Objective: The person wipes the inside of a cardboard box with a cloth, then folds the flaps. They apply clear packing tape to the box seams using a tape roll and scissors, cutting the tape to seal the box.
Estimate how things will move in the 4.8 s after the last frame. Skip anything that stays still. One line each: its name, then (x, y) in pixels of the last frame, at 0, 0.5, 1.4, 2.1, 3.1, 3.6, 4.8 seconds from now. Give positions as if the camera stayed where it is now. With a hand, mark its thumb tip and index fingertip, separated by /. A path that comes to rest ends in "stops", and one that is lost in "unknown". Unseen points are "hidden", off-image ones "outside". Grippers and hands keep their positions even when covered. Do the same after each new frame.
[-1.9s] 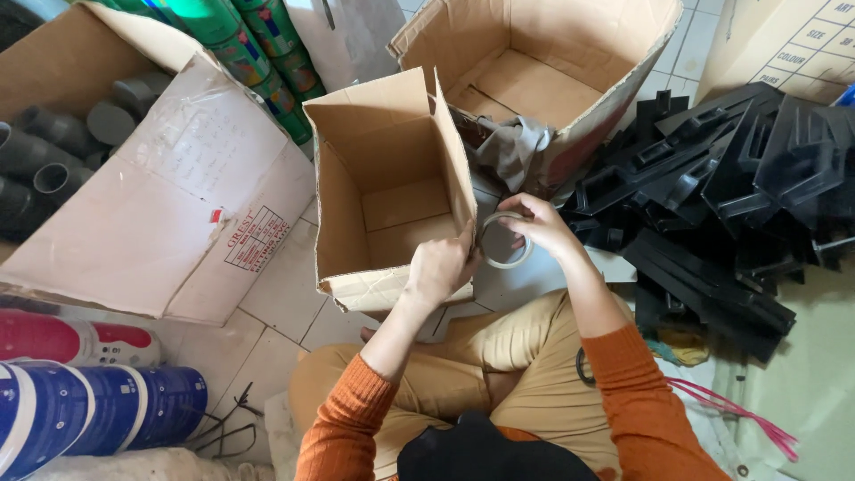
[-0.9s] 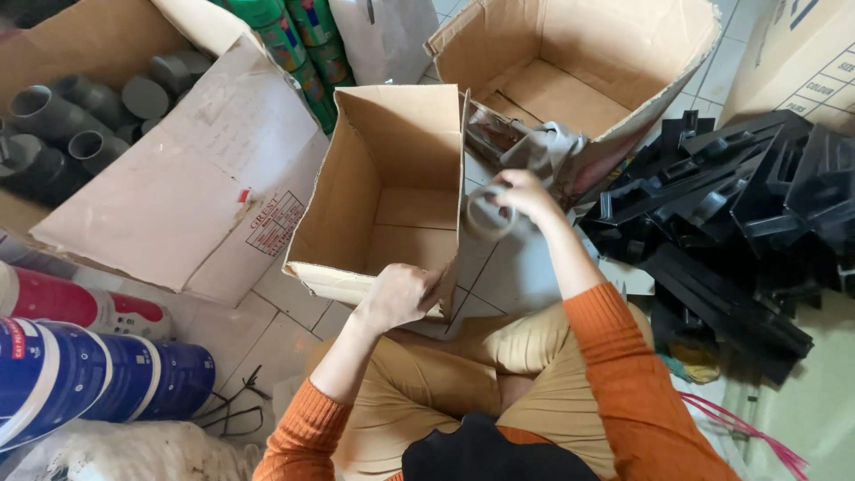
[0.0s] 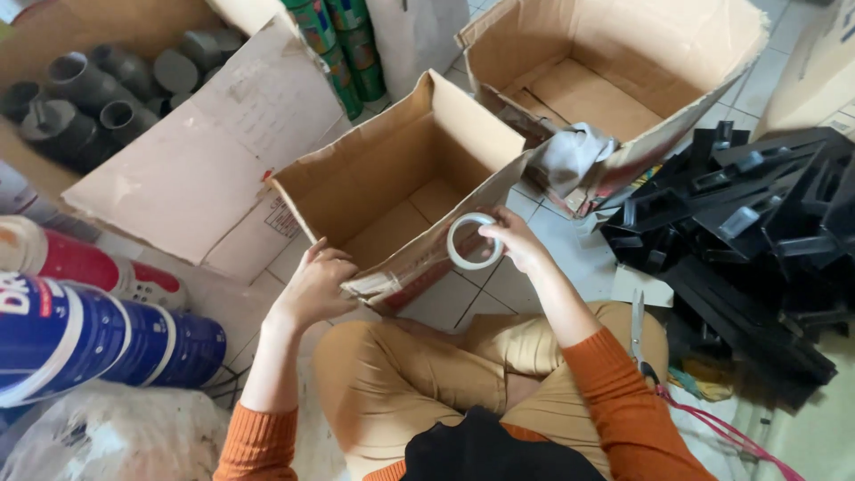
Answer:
small open cardboard box: (398, 198) (400, 192) (390, 203) (387, 200) (397, 226) (403, 223) (368, 225)
roll of clear packing tape: (474, 242) (530, 199) (554, 207) (558, 194) (548, 247) (537, 209) (498, 211)
left hand: (363, 303)/(354, 284) (369, 290)/(356, 281) (318, 297)/(309, 275) (520, 202)/(515, 174) (527, 288)/(518, 246) (519, 270)/(529, 233) (455, 289)/(458, 235)
right hand: (477, 231)/(480, 217) (547, 204)/(561, 169) (569, 212)/(583, 190) (571, 193)/(580, 183) (556, 238)/(562, 222) (541, 193)/(543, 178) (511, 197)/(518, 166)

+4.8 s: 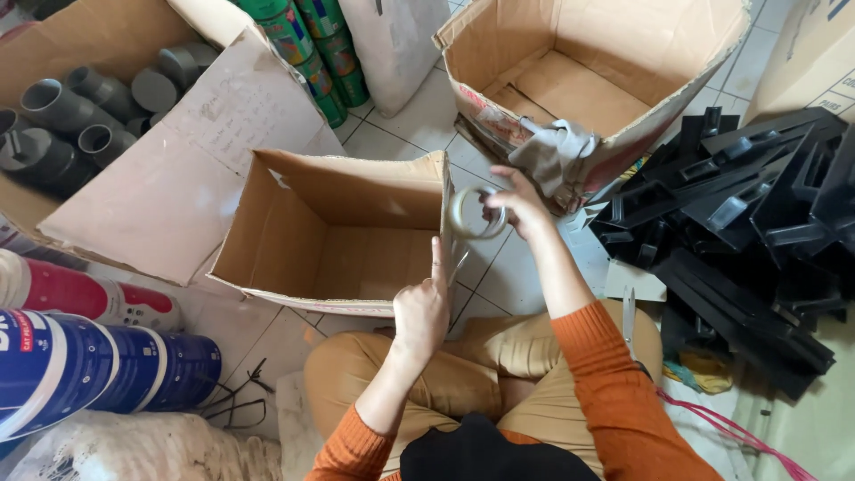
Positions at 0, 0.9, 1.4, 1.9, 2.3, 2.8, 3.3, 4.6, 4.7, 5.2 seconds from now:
small open cardboard box: (341, 237) (342, 227) (337, 209) (386, 201) (393, 194) (401, 197) (406, 191) (407, 186) stops
roll of clear packing tape: (477, 212) (487, 200) (491, 190) (508, 267) (528, 249) (548, 236) (551, 236) (524, 270) stops
black-handled scissors with pink string: (629, 334) (629, 334) hidden hidden hidden hidden hidden (633, 354) (632, 359) (570, 354)
left hand: (434, 295)/(432, 241) (452, 277)/(444, 278) (396, 283)/(393, 281) (379, 301)/(370, 298) (468, 293)/(472, 231) (485, 263)/(468, 234) (474, 256)/(468, 239) (464, 232)/(480, 225) stops
right hand: (488, 197)/(494, 165) (495, 190)/(503, 169) (506, 191)/(497, 165) (532, 266)/(531, 237) (547, 238)/(551, 226) (554, 223)/(564, 215) (565, 225)/(575, 226) (608, 372)/(640, 370) (612, 378)/(645, 374) (567, 351)/(543, 357)

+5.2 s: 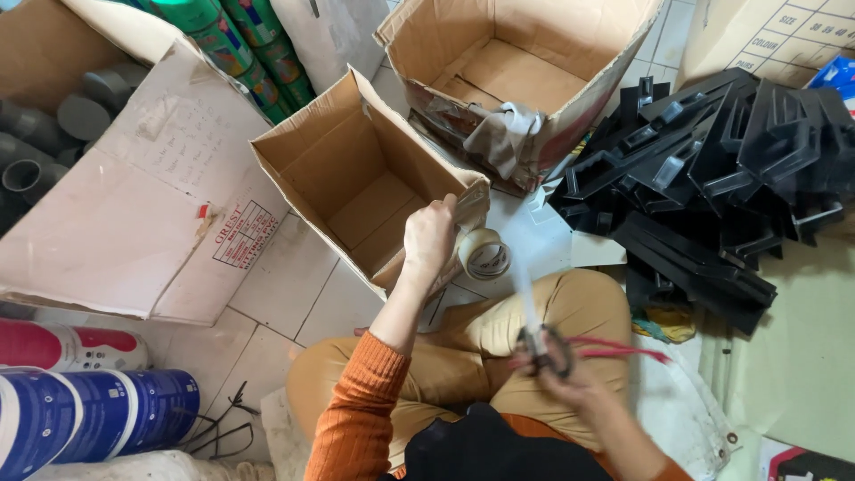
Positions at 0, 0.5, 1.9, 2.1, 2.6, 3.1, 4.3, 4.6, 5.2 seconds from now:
roll of clear packing tape: (484, 254) (484, 254) (484, 254) (484, 254) (484, 254) (473, 260) (481, 249) (489, 247) (457, 246)
black-handled scissors with pink string: (537, 331) (472, 294) (521, 275) (544, 263) (512, 281) (488, 293) (492, 299) (501, 300) (557, 275)
left hand: (435, 227)/(445, 219) (443, 218)/(452, 219) (460, 240)/(470, 228) (469, 251)/(478, 234) (464, 251)/(481, 206) (466, 233)/(466, 233) (466, 278)/(473, 264) (500, 258)/(469, 226) (468, 236)/(456, 232)
right hand: (543, 330)/(522, 340) (484, 292)/(447, 312) (522, 265)/(523, 295) (541, 261)/(555, 281) (515, 282)/(508, 306) (509, 295)/(467, 321) (499, 293)/(482, 318) (509, 290)/(489, 322) (553, 287)/(527, 293)

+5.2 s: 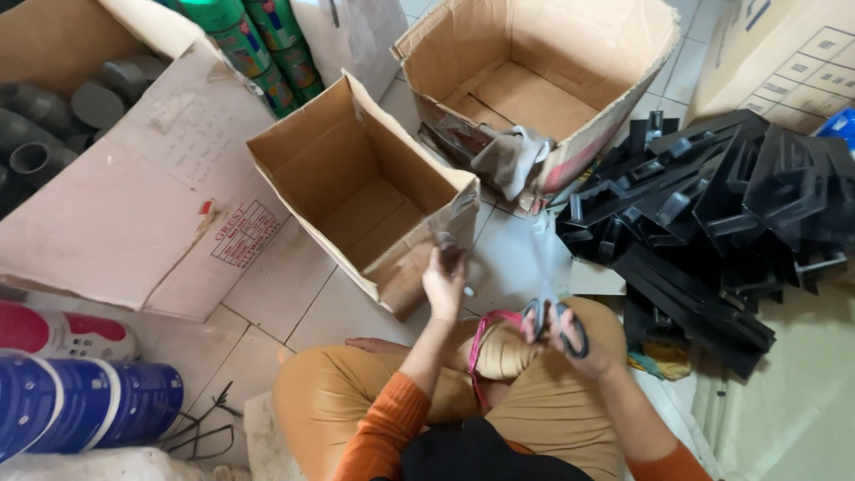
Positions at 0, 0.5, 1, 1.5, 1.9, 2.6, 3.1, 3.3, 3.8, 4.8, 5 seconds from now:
small open cardboard box: (363, 195) (324, 199) stops
roll of clear packing tape: (454, 265) (381, 314) (380, 314) (378, 312) (376, 323) (395, 322) (437, 309) (445, 296) (481, 277) (443, 313) (440, 313)
black-handled scissors with pink string: (552, 302) (469, 291) (434, 284) (413, 280) (403, 288) (473, 306) (490, 267) (473, 261) (473, 261) (489, 267) (488, 272)
left hand: (467, 253)/(455, 249) (393, 290)/(388, 279) (382, 286)/(383, 290) (378, 286)/(384, 293) (378, 296)/(381, 303) (400, 297)/(404, 299) (428, 278)/(433, 277) (443, 278)/(442, 272) (454, 319)/(454, 326) (458, 319)/(454, 313) (453, 321)/(452, 316)
right hand: (548, 313)/(521, 317) (480, 312)/(479, 299) (456, 302)/(447, 289) (432, 299)/(431, 287) (423, 318)/(429, 294) (498, 335)/(478, 291) (503, 273)/(507, 265) (481, 257)/(467, 252) (498, 260)/(499, 256) (495, 282)/(503, 248) (480, 294)/(500, 267)

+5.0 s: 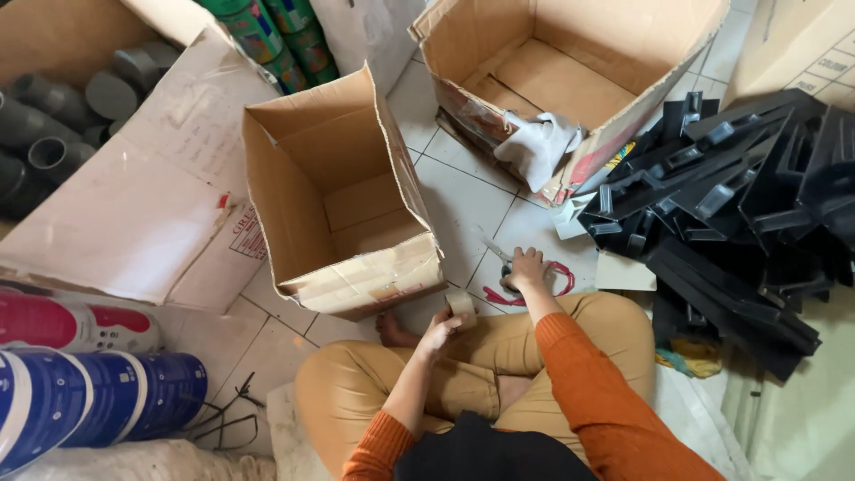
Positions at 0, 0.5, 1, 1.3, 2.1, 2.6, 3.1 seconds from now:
roll of clear packing tape: (460, 307) (473, 294) (473, 291) (451, 306) (399, 288) (376, 344) (207, 373)
black-handled scissors with pink string: (506, 261) (501, 272) (462, 302) (452, 311) (385, 316) (362, 375) (129, 444)
left hand: (472, 314)/(470, 308) (495, 295)/(469, 278) (474, 307)/(455, 286) (459, 320)/(441, 299) (398, 318)/(392, 306) (373, 392)/(369, 387) (137, 433)/(141, 408)
right hand: (498, 283)/(519, 256) (501, 303)/(518, 263) (519, 336)/(513, 327) (541, 330)/(532, 331) (460, 309)/(448, 305) (364, 327)/(350, 328) (217, 354)/(196, 330)

